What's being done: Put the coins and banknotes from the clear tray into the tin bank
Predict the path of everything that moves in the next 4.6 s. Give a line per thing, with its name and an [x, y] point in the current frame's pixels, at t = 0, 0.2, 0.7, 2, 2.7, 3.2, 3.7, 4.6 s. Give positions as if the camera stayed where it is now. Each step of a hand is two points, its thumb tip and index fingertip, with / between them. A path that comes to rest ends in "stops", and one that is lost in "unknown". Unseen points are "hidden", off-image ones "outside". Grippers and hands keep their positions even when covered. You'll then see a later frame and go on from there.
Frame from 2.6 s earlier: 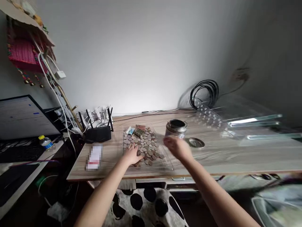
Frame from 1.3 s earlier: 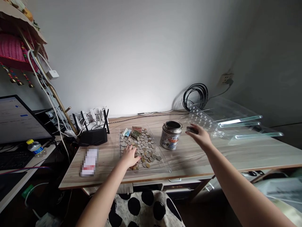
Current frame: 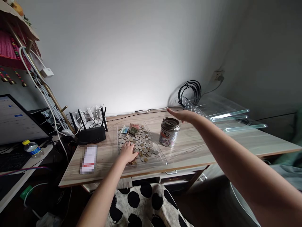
handful of coins: hidden hidden [130, 153] [126, 144] [131, 153] [131, 154] [131, 153] [130, 152]
left hand: [138, 152]/[135, 144] [138, 152]/[135, 144] [137, 149]/[135, 142] [131, 140]/[133, 139] [136, 158]/[135, 154] [135, 158]/[136, 154] [135, 152]/[135, 151] [133, 146]/[132, 143]
right hand: [166, 116]/[170, 117] [171, 129]/[166, 116] [165, 130]/[171, 115] [142, 159]/[141, 159] [170, 123]/[168, 123] [150, 159]/[149, 158] [147, 157]/[147, 155] [169, 122]/[170, 124]

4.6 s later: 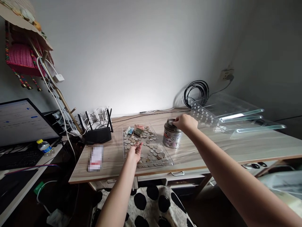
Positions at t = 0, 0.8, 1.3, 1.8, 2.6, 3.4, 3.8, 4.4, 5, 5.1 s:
left hand: [139, 146]/[138, 142] [142, 148]/[144, 145] [140, 146]/[139, 144] [141, 145]/[143, 145] [134, 143]/[140, 142] [140, 143]/[144, 142] [147, 155]/[146, 151] [146, 154]/[146, 151] stops
right hand: [175, 122]/[176, 124] [168, 122]/[169, 123] [174, 122]/[174, 120] [152, 138]/[150, 138] [152, 137]/[149, 137] [175, 122]/[175, 124] [161, 157]/[156, 154] [160, 158]/[158, 157] [175, 121]/[176, 121] [176, 122]/[177, 121]

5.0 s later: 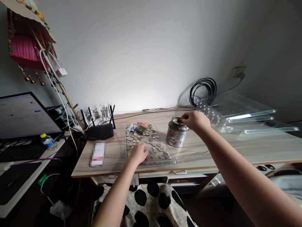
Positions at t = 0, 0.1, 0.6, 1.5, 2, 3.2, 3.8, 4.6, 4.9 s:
left hand: [147, 150]/[148, 148] [147, 150]/[148, 148] [147, 150]/[148, 148] [145, 143]/[137, 134] [144, 155]/[145, 148] [134, 141]/[137, 139] [132, 142]/[135, 141] [134, 143]/[135, 142] [132, 142]/[132, 147]
right hand: [180, 119]/[182, 119] [181, 120]/[182, 120] [178, 121]/[180, 121] [143, 138]/[146, 133] unknown

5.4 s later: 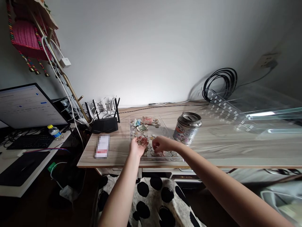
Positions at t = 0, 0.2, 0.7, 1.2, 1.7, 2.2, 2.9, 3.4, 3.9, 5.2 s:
handful of silver coins: [141, 143] [142, 143] [143, 144] [144, 145] [145, 144] [145, 144] [146, 146] [145, 146] [144, 131] [146, 129]
left hand: [138, 137]/[140, 137] [140, 136]/[143, 136] [144, 139]/[146, 138] [148, 138]/[148, 138] [147, 139]/[150, 139] [149, 141]/[150, 139] [148, 143]/[150, 140] [149, 142]/[150, 140] [151, 127]/[151, 124] [152, 125]/[153, 124]
right hand: [155, 151]/[154, 150] [145, 139]/[144, 141] [169, 119]/[170, 120] [179, 116]/[183, 116] [167, 124]/[167, 125] [185, 116]/[188, 115] [176, 121]/[174, 120] [189, 116]/[188, 116] [151, 129]/[150, 130] [189, 114]/[189, 114]

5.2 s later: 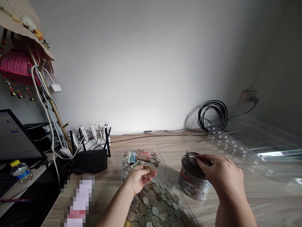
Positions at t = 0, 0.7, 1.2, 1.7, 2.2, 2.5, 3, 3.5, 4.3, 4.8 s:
handful of silver coins: [143, 177] [145, 180] [145, 175] [144, 175] [144, 176] [145, 175] [144, 173] [141, 171] hidden hidden
silver coin: hidden [154, 173] [193, 160] [191, 156] [193, 157] hidden hidden hidden hidden hidden
silver coin: hidden hidden hidden hidden hidden [146, 174] [190, 158] [193, 160] hidden hidden
left hand: [150, 170]/[152, 168] [151, 170]/[156, 173] [146, 167]/[150, 167] [145, 166]/[151, 166] [145, 165]/[150, 165] [142, 161]/[150, 165] [147, 173]/[149, 168] [140, 164]/[146, 163] [150, 180]/[157, 180] [150, 165]/[155, 164]
right hand: [196, 158]/[195, 158] [156, 170]/[154, 170] [196, 160]/[196, 158] [193, 157]/[194, 156] [195, 156]/[195, 152] [153, 175]/[149, 174] [189, 157]/[190, 158] [193, 161]/[194, 162] [202, 160]/[206, 166] [199, 156]/[200, 160]

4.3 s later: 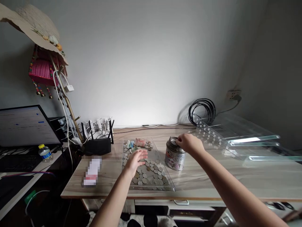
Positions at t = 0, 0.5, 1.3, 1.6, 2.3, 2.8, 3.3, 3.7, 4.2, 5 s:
small handful of coins: hidden hidden hidden hidden hidden [132, 165] [135, 170] [136, 169] [139, 169] [138, 171]
left hand: [141, 150]/[146, 150] [142, 142]/[146, 142] [127, 160]/[130, 155] [125, 160]/[127, 156] [126, 162]/[128, 158] [129, 159]/[132, 158] [135, 165]/[135, 161] [137, 162]/[137, 160] [139, 159]/[141, 165] [144, 162]/[145, 165]
right hand: [178, 139]/[180, 143] [176, 137]/[177, 140] [135, 181]/[133, 166] [128, 179]/[128, 165] unknown

